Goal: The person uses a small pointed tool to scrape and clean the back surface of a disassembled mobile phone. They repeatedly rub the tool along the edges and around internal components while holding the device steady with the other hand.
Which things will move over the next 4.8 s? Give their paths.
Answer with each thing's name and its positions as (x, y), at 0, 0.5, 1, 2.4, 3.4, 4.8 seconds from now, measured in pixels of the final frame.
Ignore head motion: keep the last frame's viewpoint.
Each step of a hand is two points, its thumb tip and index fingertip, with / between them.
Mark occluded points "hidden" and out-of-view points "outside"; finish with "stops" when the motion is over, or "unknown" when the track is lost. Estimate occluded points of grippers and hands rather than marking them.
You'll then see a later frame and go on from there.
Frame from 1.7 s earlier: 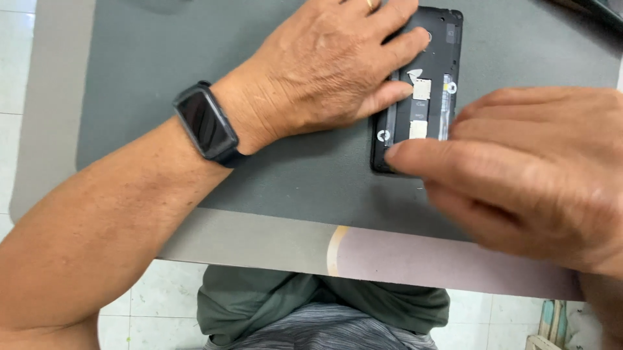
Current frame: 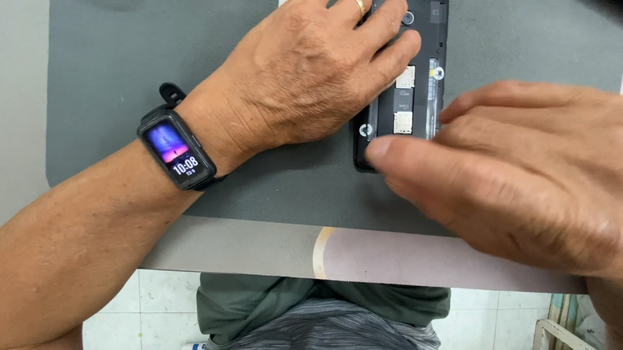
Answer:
small gold screwdriver: hidden hidden (394, 172) hidden (404, 167) (423, 176)
left hand: (380, 47)/(393, 47) (388, 50)/(386, 51) (371, 38)/(377, 15) (411, 72)/(426, 11) (402, 69)/(396, 29) (402, 73)/(392, 35)

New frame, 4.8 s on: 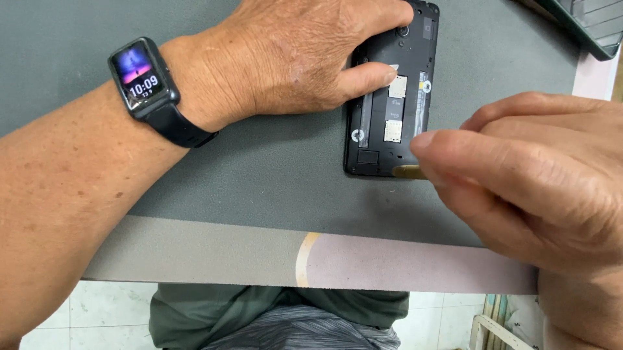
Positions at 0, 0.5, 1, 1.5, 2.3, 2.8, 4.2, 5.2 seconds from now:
left hand: (389, 73)/(383, 35) (392, 76)/(393, 27) (390, 72)/(393, 26) (392, 72)/(392, 28) (392, 74)/(393, 28) (391, 75)/(394, 28) (393, 73)/(387, 32) (394, 75)/(388, 33)
right hand: (442, 141)/(424, 139) (442, 162)/(404, 176) (443, 167)/(406, 169) (443, 159)/(404, 166) (442, 164)/(412, 167) (426, 175)/(421, 145) (439, 168)/(415, 165) (448, 183)/(412, 182)

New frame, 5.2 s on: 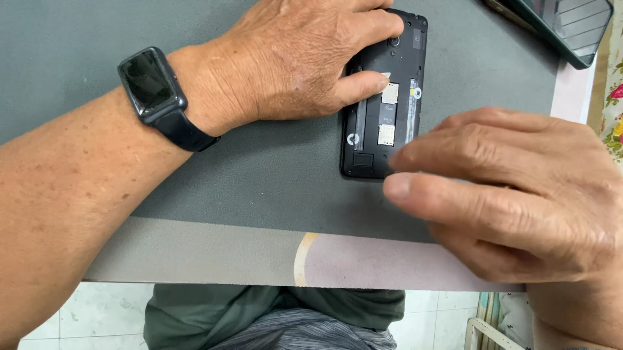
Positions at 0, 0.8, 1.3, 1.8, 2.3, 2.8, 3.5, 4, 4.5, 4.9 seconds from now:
small gold screwdriver: hidden (401, 174) (391, 175) (394, 176) (400, 175) (389, 176) (397, 176) (402, 175) stops
right hand: (432, 179)/(400, 179) (447, 158)/(409, 148) (433, 163)/(408, 154) (439, 179)/(403, 182) (416, 188)/(412, 151) (426, 173)/(406, 170) (429, 170)/(412, 159) (419, 173)/(421, 144) (413, 185)/(420, 148) (426, 167)/(424, 145)

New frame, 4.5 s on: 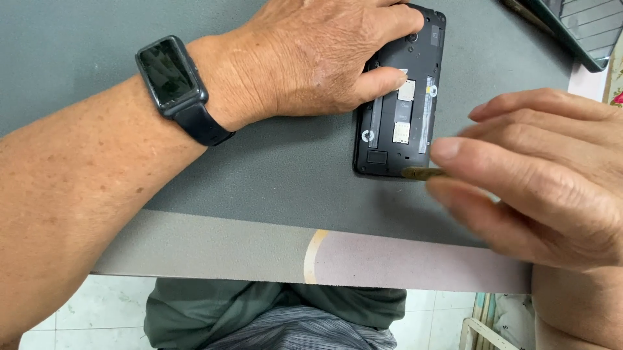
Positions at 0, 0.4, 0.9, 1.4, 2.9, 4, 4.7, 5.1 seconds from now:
small gold screwdriver: (424, 174) (424, 175) (429, 174) (425, 173) hidden hidden hidden (459, 161)
left hand: (397, 72)/(397, 34) (397, 72)/(393, 37) (398, 73)/(396, 35) (398, 72)/(394, 38) (405, 73)/(421, 19) stops
right hand: (431, 184)/(442, 147) (445, 166)/(446, 144) (454, 167)/(440, 152) (444, 174)/(441, 150) (508, 126)/(449, 143) (504, 111)/(463, 148) (473, 133)/(452, 137) (477, 126)/(447, 120)

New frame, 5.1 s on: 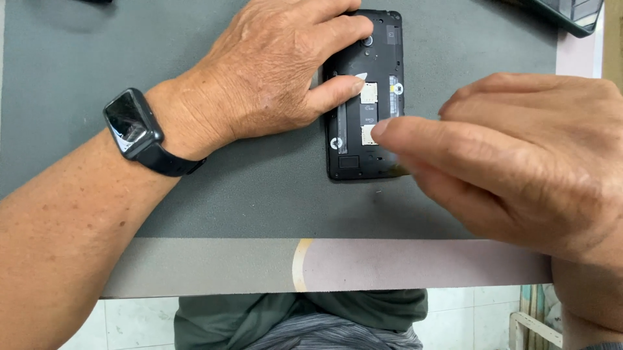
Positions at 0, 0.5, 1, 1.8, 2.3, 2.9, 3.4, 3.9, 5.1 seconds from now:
small gold screwdriver: (404, 168) hidden hidden hidden (389, 177) hidden hidden hidden hidden
right hand: (418, 131)/(384, 130) (425, 167)/(371, 178) (405, 178)/(366, 176) (401, 165)/(365, 166) (393, 152)/(376, 147) (401, 167)/(368, 165) (402, 160)/(375, 158) (407, 192)/(371, 169) (433, 152)/(378, 166)

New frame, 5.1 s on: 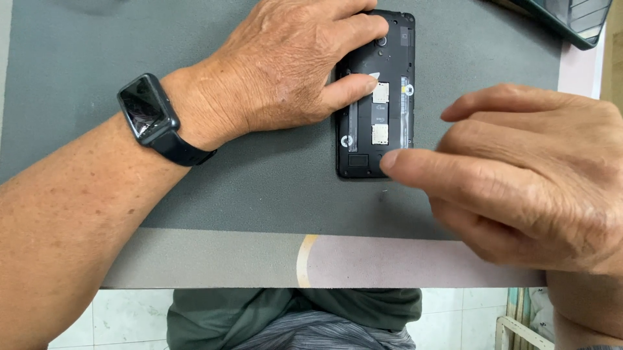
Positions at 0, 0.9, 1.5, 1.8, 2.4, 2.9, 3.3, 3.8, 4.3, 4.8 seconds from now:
small gold screwdriver: hidden hidden hidden (406, 173) (405, 170) hidden hidden hidden hidden (491, 129)
right hand: (450, 147)/(395, 159) (434, 162)/(391, 179) (443, 156)/(384, 172) (425, 134)/(399, 138) (416, 149)/(399, 137) (454, 146)/(400, 148) (435, 144)/(405, 149) (445, 144)/(392, 152) (471, 161)/(403, 158) (489, 128)/(423, 108)

